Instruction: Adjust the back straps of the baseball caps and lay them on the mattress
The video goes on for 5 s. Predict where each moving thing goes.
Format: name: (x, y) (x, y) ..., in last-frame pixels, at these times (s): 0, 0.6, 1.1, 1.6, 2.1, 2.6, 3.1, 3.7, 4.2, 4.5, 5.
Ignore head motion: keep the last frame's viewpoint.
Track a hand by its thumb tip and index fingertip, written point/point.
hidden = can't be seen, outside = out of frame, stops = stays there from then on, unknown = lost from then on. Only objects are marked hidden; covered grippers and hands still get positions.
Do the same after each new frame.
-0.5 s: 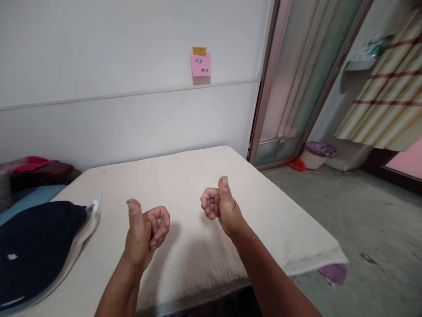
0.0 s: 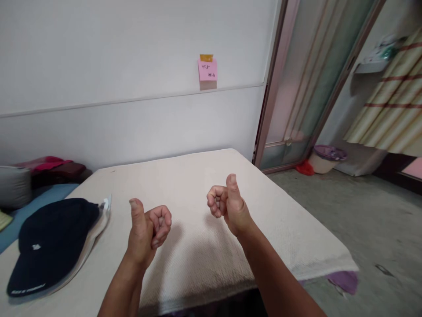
navy baseball cap: (54, 240) (54, 240) (54, 240) (54, 240) (62, 222) (183, 210) (199, 245) (181, 262) (189, 267) (189, 265) (186, 266)
left hand: (133, 201)/(169, 225) (173, 231)/(175, 240) (91, 273)/(91, 270) (41, 289)/(37, 290) (59, 247)/(55, 248) (180, 233)/(177, 224) (163, 234)/(176, 230) (158, 246)/(159, 251) (176, 251)/(176, 242) (173, 246)/(172, 240) (170, 242)/(170, 243)
right hand: (233, 175)/(212, 205) (201, 229)/(203, 239) (199, 243)/(202, 248) stops

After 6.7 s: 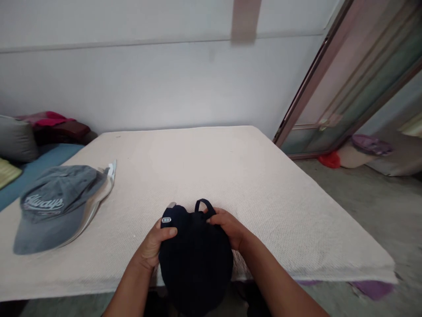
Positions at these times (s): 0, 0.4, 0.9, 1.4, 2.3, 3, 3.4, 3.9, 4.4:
navy baseball cap: (196, 260) (198, 256) (200, 260) (201, 261) (194, 272) (198, 265) (198, 264) (200, 268) (201, 273)
left hand: (178, 231)/(182, 219) (183, 230)/(186, 215) (198, 237)/(197, 226) (188, 232)/(188, 217) (183, 228)/(183, 232) (180, 217)/(180, 214) (179, 217)/(180, 212) (182, 219)/(184, 214) (190, 223)/(192, 231)
right hand: (209, 225)/(201, 218) (213, 215)/(207, 211) (213, 211)/(212, 210) (209, 215)/(205, 211) (202, 241)/(195, 233) (211, 205)/(208, 213) (220, 198)/(215, 202) (228, 194)/(220, 194) (210, 213)/(212, 224)

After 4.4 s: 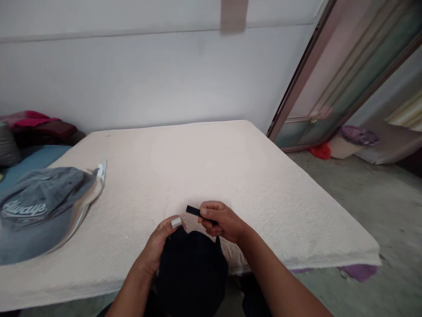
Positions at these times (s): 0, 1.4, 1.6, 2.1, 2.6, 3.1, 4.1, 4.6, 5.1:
navy baseball cap: (192, 271) (194, 277) (194, 277) (194, 279) (195, 279) (195, 279) stops
left hand: (181, 221)/(183, 229) (188, 229)/(189, 234) (191, 229)/(191, 239) (188, 234)/(190, 230) (190, 235)/(192, 234) (190, 237)/(192, 230) (192, 232)/(196, 231) (194, 230)/(200, 236) (192, 233)/(199, 233)
right hand: (201, 210)/(203, 220) (200, 234)/(198, 237) (202, 236)/(200, 238) (199, 232)/(199, 240) (199, 235)/(201, 240) (199, 231)/(203, 234) (200, 228)/(203, 231) (200, 232)/(200, 232) (201, 226)/(191, 224)

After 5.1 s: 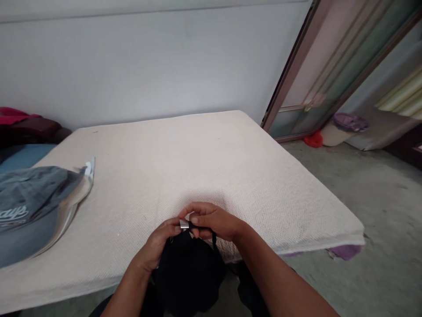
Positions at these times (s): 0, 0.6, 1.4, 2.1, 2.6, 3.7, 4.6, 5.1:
navy baseball cap: (189, 271) (188, 271) (189, 274) (191, 273) (195, 271) (198, 270) (201, 272) (203, 270)
left hand: (183, 227)/(190, 227) (183, 228)/(187, 224) (189, 236)/(194, 231) (184, 233)/(186, 227) (187, 234)/(190, 225) (189, 237)/(194, 223) (195, 237)/(198, 222) (188, 214)/(197, 224)
right hand: (190, 220)/(181, 219) (195, 221)/(189, 221) (193, 228)/(190, 223) (197, 225)/(196, 224) (197, 225)/(195, 220) (197, 220)/(196, 219) (196, 226)/(191, 224) (199, 226)/(196, 224)

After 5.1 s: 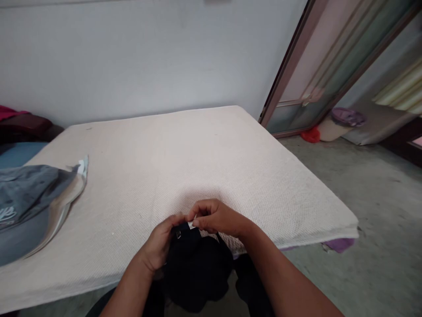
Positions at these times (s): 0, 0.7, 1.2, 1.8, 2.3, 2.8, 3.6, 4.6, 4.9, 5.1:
navy baseball cap: (198, 268) (197, 268) (199, 269) (197, 269) (185, 254) (200, 230) (170, 192) (255, 135) stops
left hand: (183, 212)/(192, 221) (188, 236)/(197, 219) (184, 233)/(192, 225) (193, 226)/(194, 228) (164, 204)/(168, 208) (170, 209)/(184, 210) (133, 189)/(143, 175) (174, 184)/(179, 180) (175, 186)/(179, 183) (181, 190)/(182, 189)
right hand: (193, 224)/(190, 222) (193, 223)/(190, 220) (191, 226)/(194, 222) (191, 227)/(192, 224) (197, 225)/(194, 225) (219, 175)/(217, 179) (218, 185)/(207, 192) (274, 149)/(280, 151) (274, 153)/(277, 154) (268, 169)/(269, 168)

